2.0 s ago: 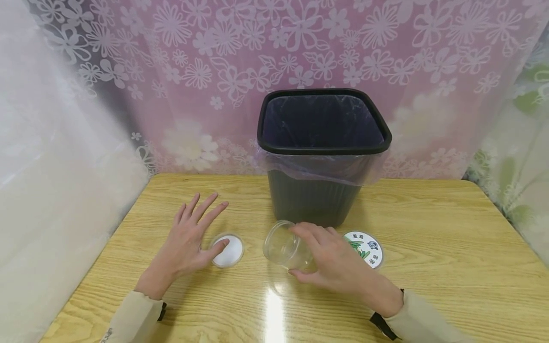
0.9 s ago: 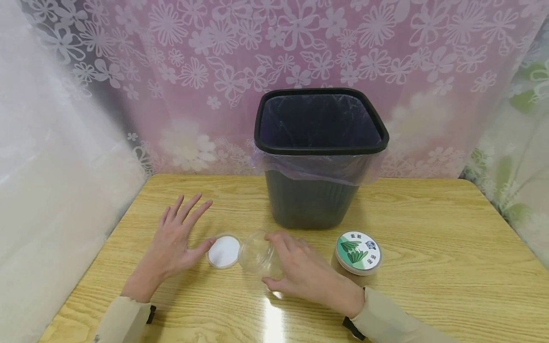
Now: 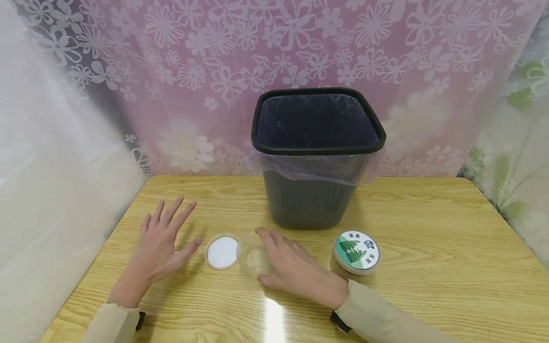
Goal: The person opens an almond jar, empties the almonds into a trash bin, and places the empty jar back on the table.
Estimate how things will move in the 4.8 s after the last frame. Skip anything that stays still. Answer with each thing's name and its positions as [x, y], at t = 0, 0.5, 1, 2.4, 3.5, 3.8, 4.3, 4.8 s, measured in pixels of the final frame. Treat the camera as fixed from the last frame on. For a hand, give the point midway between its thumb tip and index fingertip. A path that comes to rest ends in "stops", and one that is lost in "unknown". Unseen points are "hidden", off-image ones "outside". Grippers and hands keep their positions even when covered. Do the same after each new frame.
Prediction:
left hand: [204, 221] [203, 221] [202, 222] [241, 242] [264, 247] [270, 247] [283, 249] [293, 253]
right hand: [264, 253] [261, 249] [255, 245] [295, 252] [324, 243] [336, 245] [349, 249] [358, 250]

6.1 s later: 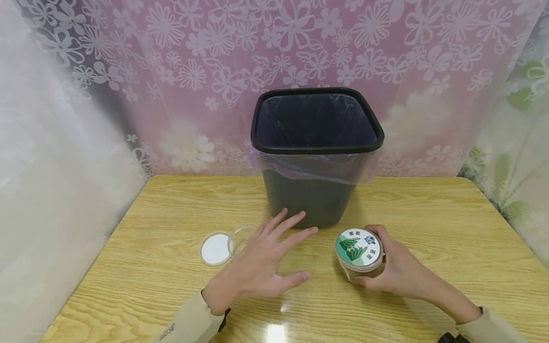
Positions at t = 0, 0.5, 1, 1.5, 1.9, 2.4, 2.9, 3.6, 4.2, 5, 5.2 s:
almond jar with green and white lid: [359, 254] [355, 254] [346, 257] [340, 257] stops
left hand: [319, 251] [326, 252] [330, 256] [332, 261] [333, 261] [331, 261] [333, 260] [336, 256] [337, 250] [334, 258] [335, 258]
right hand: [363, 254] [361, 256] [351, 258] [347, 260] [346, 261] [348, 263] [350, 261] [351, 261] stops

